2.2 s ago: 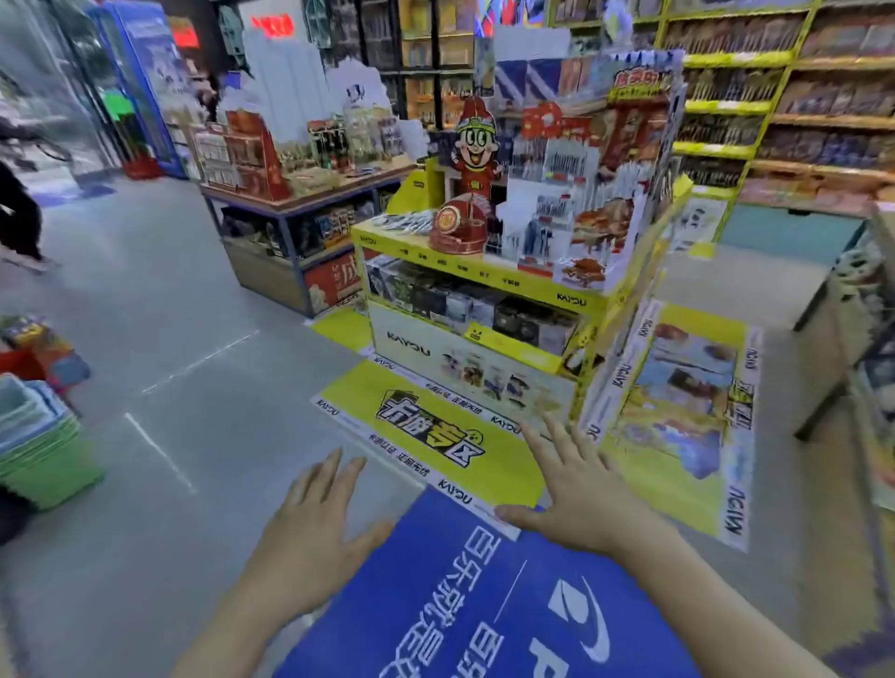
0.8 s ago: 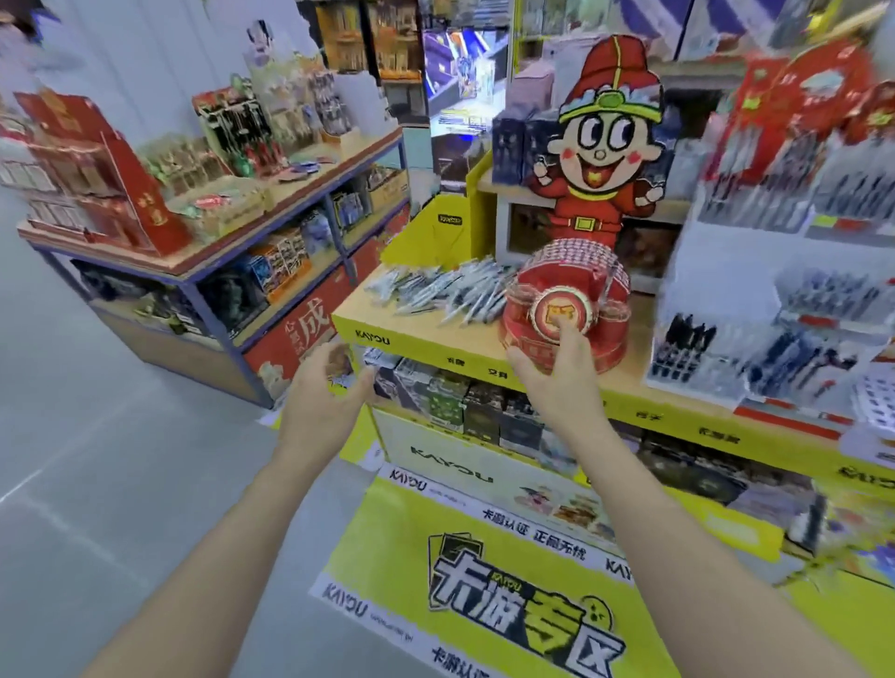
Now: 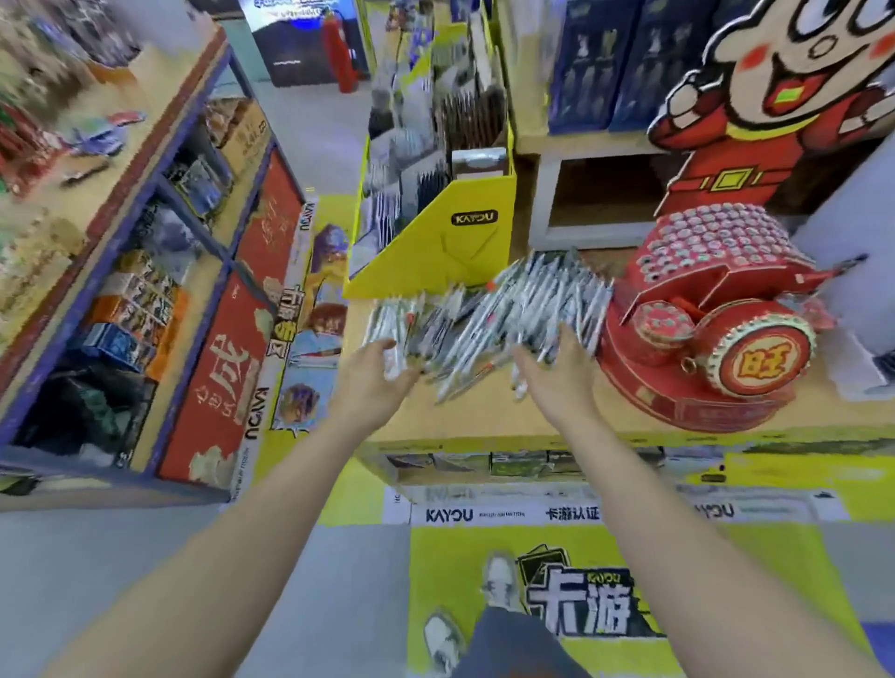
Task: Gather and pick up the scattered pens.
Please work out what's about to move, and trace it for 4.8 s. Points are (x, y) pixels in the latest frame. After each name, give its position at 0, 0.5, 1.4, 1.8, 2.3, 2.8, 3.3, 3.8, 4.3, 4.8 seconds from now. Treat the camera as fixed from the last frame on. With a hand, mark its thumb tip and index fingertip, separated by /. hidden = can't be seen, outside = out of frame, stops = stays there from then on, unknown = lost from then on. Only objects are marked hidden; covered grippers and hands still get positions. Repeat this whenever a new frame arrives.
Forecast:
pile of white pens: (496, 319) (495, 313) (507, 318) (503, 318) (516, 314) (517, 311) (519, 311) (528, 316) (515, 323) (514, 316)
left hand: (418, 362)/(392, 339) (422, 323)/(379, 301) (412, 324)/(406, 317) (423, 323)/(394, 303) (439, 305)/(429, 297) (464, 375)/(442, 299) (474, 365)/(453, 310) (492, 353)/(474, 307) (457, 426)/(477, 382) (458, 353)/(447, 312)
right hand: (512, 340)/(560, 319) (433, 324)/(470, 298) (462, 362)/(509, 368) (435, 338)/(470, 345) (449, 331)/(494, 345) (533, 352)/(564, 360) (540, 335)/(593, 339) (524, 348)/(568, 362) (521, 357)/(555, 368) (541, 307)/(601, 336)

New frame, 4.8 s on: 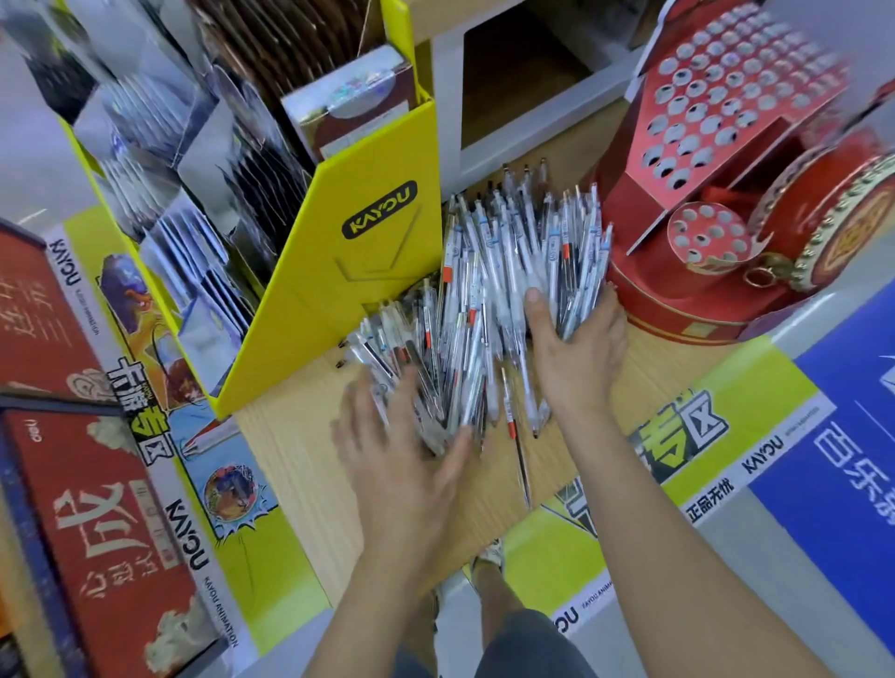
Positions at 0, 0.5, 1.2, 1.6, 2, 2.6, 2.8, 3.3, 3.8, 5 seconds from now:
pile of white pens: (482, 308) (483, 300) (472, 320) (469, 312) (472, 300) (474, 295) (480, 292) (489, 293) (479, 303) (484, 282)
left hand: (462, 421)/(407, 367) (498, 367)/(400, 318) (520, 481)/(523, 445) (461, 482)/(466, 437) (454, 362)/(365, 327) (439, 334)/(386, 296) (465, 335)/(399, 284) (496, 362)/(437, 269) (500, 439)/(491, 383) (442, 345)/(381, 313)
right hand: (532, 289)/(611, 281) (483, 278)/(574, 270) (491, 277)/(584, 270) (492, 270)/(593, 263) (485, 259)/(590, 249) (470, 292)/(528, 301) (497, 281)/(586, 291) (496, 283)/(562, 277) (500, 301)/(590, 286) (461, 306)/(563, 297)

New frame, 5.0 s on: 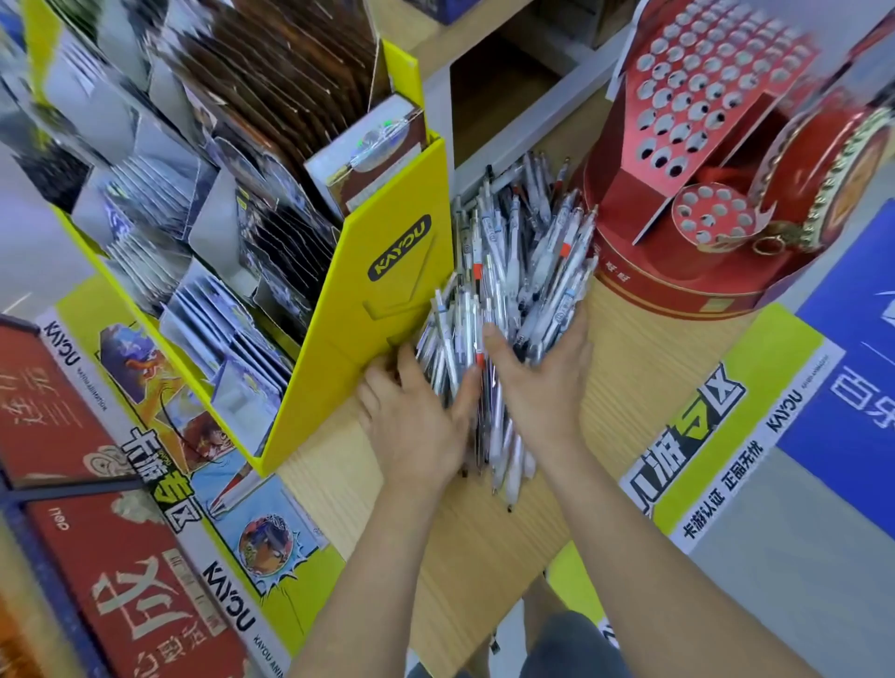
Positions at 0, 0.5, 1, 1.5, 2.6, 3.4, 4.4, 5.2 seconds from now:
pile of white pens: (501, 296) (519, 271) (522, 272) (515, 319) (506, 312) (506, 294) (507, 297) (494, 295)
left hand: (473, 366)/(403, 343) (519, 327)/(442, 301) (523, 309)/(478, 293) (463, 336)/(423, 299) (513, 433)/(449, 389) (460, 388)/(419, 341) (510, 430)/(529, 360) (485, 497)/(473, 452)
right hand: (485, 324)/(579, 298) (531, 305)/(560, 297) (522, 304)/(545, 288) (552, 328)/(580, 306) (517, 419)/(594, 366) (476, 406)/(489, 359) (585, 383)/(596, 382) (605, 408)/(613, 422)

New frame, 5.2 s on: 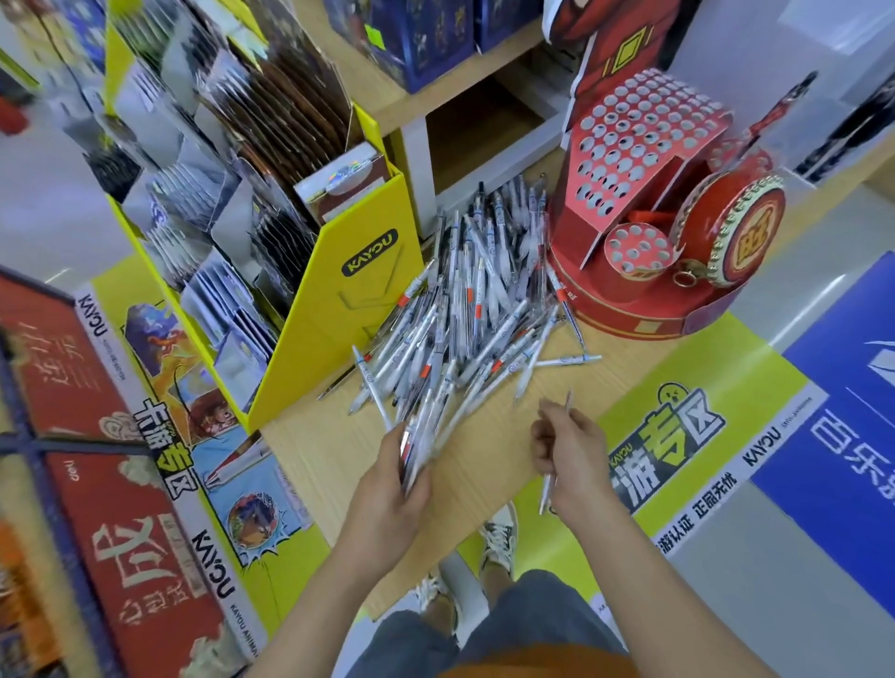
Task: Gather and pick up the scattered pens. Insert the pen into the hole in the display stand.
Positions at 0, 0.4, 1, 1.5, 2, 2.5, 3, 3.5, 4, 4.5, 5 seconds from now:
handful of white pens: (424, 426) (482, 435) (425, 444) (601, 459) outside outside outside outside outside outside outside
left hand: (425, 465)/(420, 426) (504, 449)/(509, 440) (451, 406)/(462, 391) (675, 341)/(595, 337) outside outside (862, 17)/outside outside outside outside outside
right hand: (538, 404)/(543, 416) (506, 372)/(500, 395) (594, 322)/(568, 332) (622, 417)/(552, 414) outside outside outside outside outside outside outside

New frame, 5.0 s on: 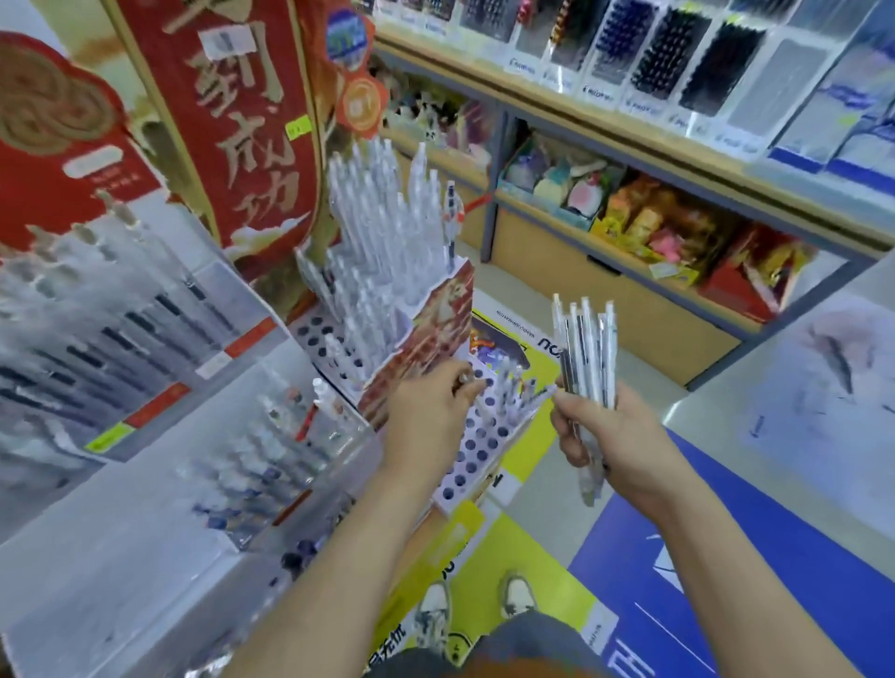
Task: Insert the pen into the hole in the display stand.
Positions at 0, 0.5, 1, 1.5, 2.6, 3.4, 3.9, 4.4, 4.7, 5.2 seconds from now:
handful of white pens: (587, 394) (604, 352) (614, 354) (624, 355) (613, 349) (615, 358) (596, 370) (383, 467) (234, 603) (159, 670)
white pen: (475, 384) (514, 393) hidden hidden hidden hidden hidden hidden hidden hidden
white pen: hidden hidden hidden (568, 329) (482, 390) (489, 402) hidden hidden hidden hidden
pen with red label: hidden hidden (517, 355) (549, 368) (531, 330) (526, 342) (491, 377) outside outside (57, 640)
left hand: (480, 374)/(470, 370) (508, 387)/(497, 393) (503, 335)/(504, 330) (517, 313)/(507, 285) (452, 373)/(456, 350) (470, 392)/(471, 368) (484, 339)/(487, 330) outside outside outside
right hand: (549, 395)/(553, 392) (576, 375)/(570, 365) (592, 359)/(565, 365) (615, 378)/(576, 388) (581, 362)/(580, 351) (584, 360)/(566, 369) (559, 375)/(558, 392) (355, 506)/(353, 501) (176, 631)/(178, 621) outside

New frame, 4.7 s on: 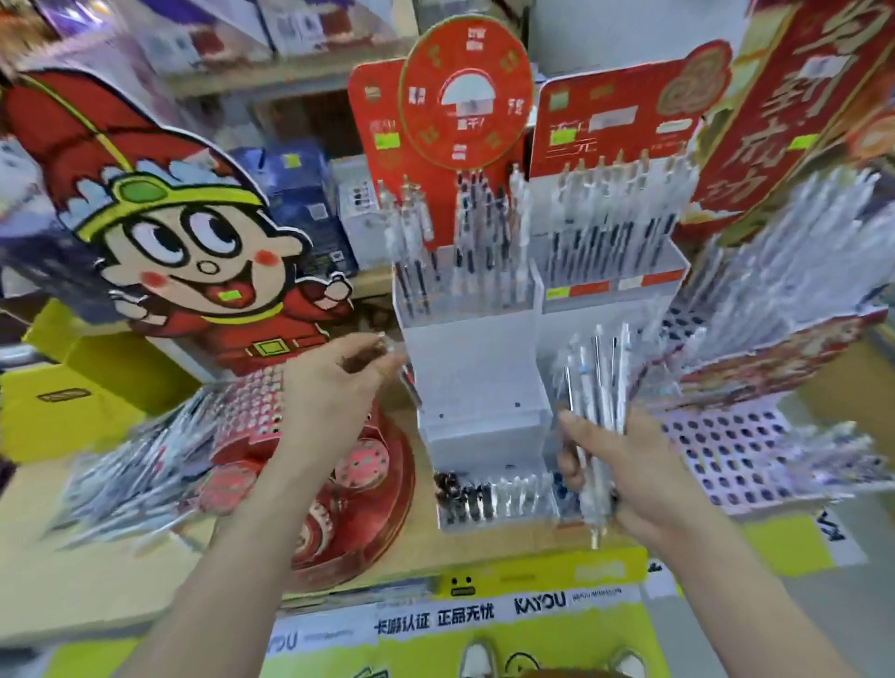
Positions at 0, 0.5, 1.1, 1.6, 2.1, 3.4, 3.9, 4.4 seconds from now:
handful of white pens: (594, 426) (549, 427) (534, 425) (512, 425) (506, 423) (821, 484) outside outside
pen with red label: (406, 375) (429, 394) (422, 357) (425, 360) hidden (414, 370) stops
white pen: hidden hidden hidden hidden hidden (746, 394) (870, 420) (834, 414)
left hand: (402, 350)/(401, 350) (426, 388)/(419, 378) (422, 345)/(406, 326) (425, 343)/(406, 334) (471, 345)/(473, 355) (720, 350)/(731, 341) (826, 404)/(836, 400) (779, 397)/(810, 393)
right hand: (554, 417)/(554, 414) (515, 418)/(516, 424) (497, 415)/(500, 424) (483, 406)/(465, 407) (471, 406)/(450, 409) (750, 463)/(749, 486) outside outside

